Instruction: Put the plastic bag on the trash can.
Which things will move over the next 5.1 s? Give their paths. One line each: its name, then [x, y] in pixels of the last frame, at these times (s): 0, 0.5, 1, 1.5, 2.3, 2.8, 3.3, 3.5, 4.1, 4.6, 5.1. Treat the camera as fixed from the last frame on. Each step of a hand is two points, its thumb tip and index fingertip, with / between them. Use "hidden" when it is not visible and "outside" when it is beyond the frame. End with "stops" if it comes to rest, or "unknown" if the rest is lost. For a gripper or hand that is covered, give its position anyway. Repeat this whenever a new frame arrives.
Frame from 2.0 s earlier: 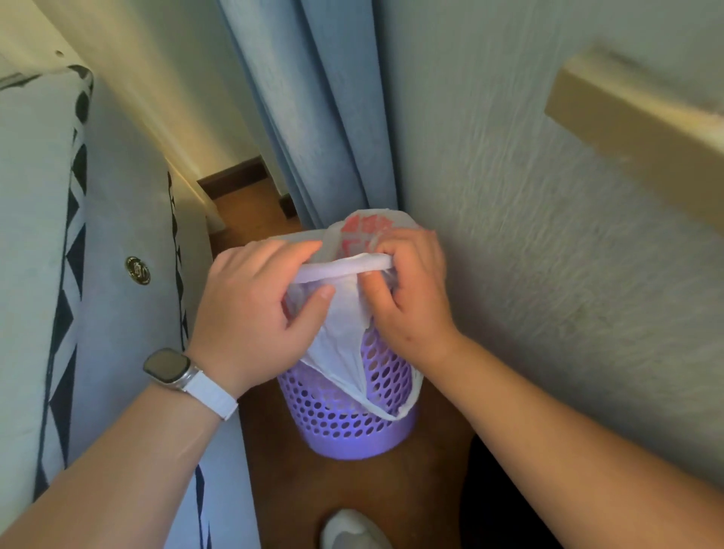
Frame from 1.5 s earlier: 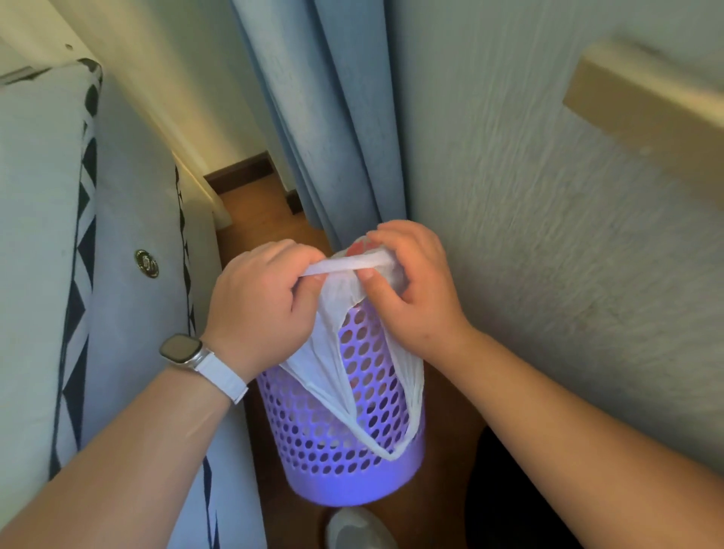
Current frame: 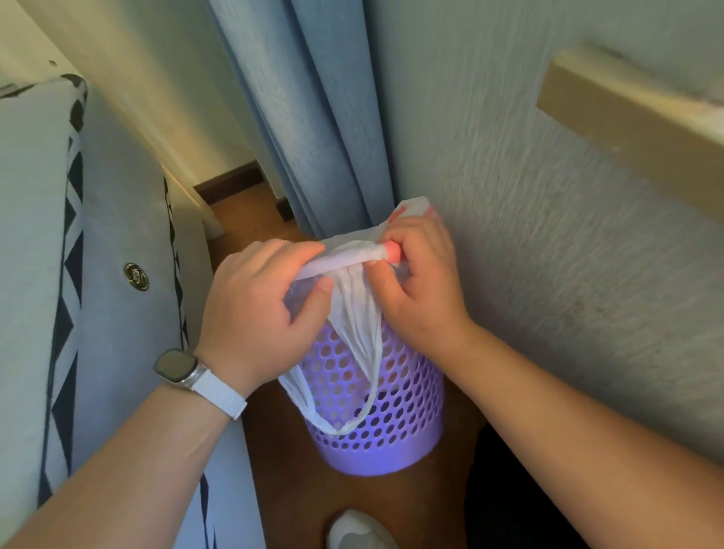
purple perforated trash can: [362, 368] [337, 371] [359, 365] [339, 366] [349, 363] [356, 365] [342, 363] [330, 358] [358, 367] [336, 369] [359, 362]
white plastic bag with red print: [351, 272] [333, 277] [353, 263] [343, 265] [345, 263] [350, 256] [343, 266] [343, 265] [349, 264] [349, 272] [352, 264]
left hand: [321, 269]/[320, 250] [306, 271]/[316, 269] [337, 267]/[336, 244] [303, 258]/[304, 267] [319, 265]/[324, 259] [317, 261]/[320, 257] [323, 267]/[328, 263] [305, 262]/[308, 267] [346, 267]/[337, 242] [308, 263]/[310, 268] [335, 263]/[331, 231]
right hand: [373, 252]/[384, 251] [361, 270]/[366, 240] [354, 260]/[370, 254] [374, 263]/[376, 241] [349, 269]/[362, 240] [387, 247]/[390, 245] [351, 272]/[354, 248] [373, 268]/[375, 237] [362, 259]/[368, 252] [373, 266]/[375, 239] [368, 252]/[374, 244]

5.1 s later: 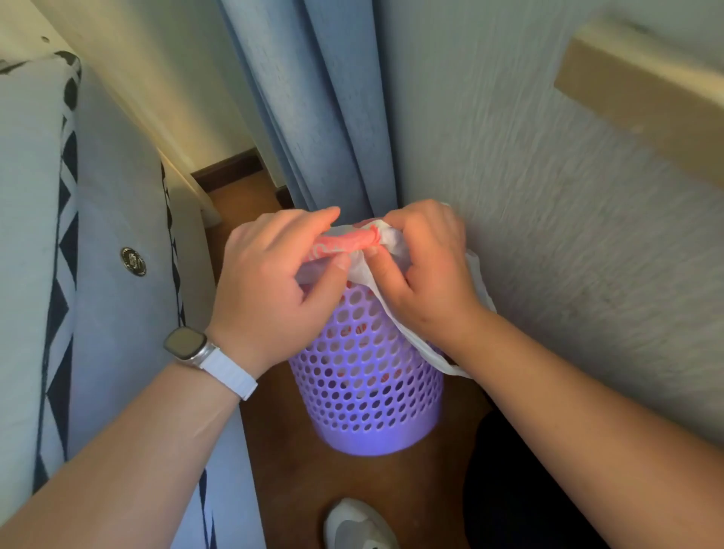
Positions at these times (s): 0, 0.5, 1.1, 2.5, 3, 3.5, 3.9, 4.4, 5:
purple perforated trash can: [362, 349] [342, 358] [367, 347] [341, 356] [351, 355] [344, 356] [365, 351] [356, 350] [377, 340]
white plastic bag with red print: [356, 249] [348, 261] [362, 253] [351, 256] [352, 248] [358, 259] [366, 256] [347, 266] [368, 254]
left hand: [339, 248]/[335, 215] [319, 244]/[318, 253] [345, 251]/[344, 212] [337, 248]/[323, 244] [341, 245]/[317, 253] [330, 246]/[323, 247] [342, 250]/[333, 247] [331, 258]/[331, 257] [350, 256]/[345, 221]
right hand: [373, 237]/[379, 230] [368, 256]/[371, 222] [367, 238]/[379, 228] [358, 263]/[366, 229] [380, 242]/[382, 240] [365, 259]/[370, 229] [385, 237]/[395, 235] [357, 263]/[364, 231] [387, 229]/[397, 227]

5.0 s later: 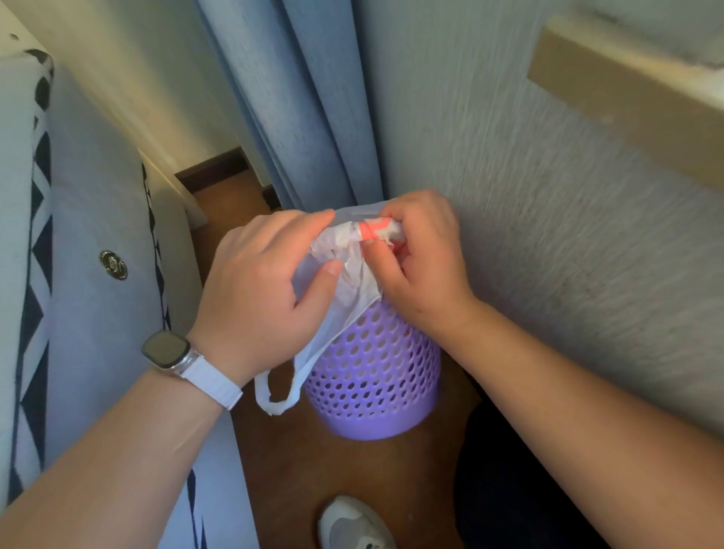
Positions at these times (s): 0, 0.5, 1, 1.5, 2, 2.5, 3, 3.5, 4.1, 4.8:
purple perforated trash can: [362, 337] [337, 347] [362, 348] [338, 344] [363, 340] [353, 348] [353, 331] [354, 335] [361, 339] [339, 346]
white plastic bag with red print: [351, 251] [332, 262] [345, 252] [333, 248] [342, 242] [342, 257] [342, 252] [337, 248] [350, 251] [340, 263]
left hand: [331, 253]/[327, 218] [295, 256]/[306, 246] [338, 256]/[330, 236] [295, 252]/[302, 248] [318, 254]/[316, 241] [323, 263]/[325, 256] [309, 265]/[315, 266] [318, 257]/[319, 253] [327, 262]/[320, 241] [298, 257]/[301, 260]
right hand: [369, 226]/[380, 223] [346, 256]/[355, 222] [362, 236]/[378, 235] [349, 255]/[359, 222] [369, 239]/[382, 233] [339, 264]/[350, 247] [370, 252]/[376, 234] [349, 257]/[360, 238] [376, 236]/[387, 236] [358, 264]/[358, 239]

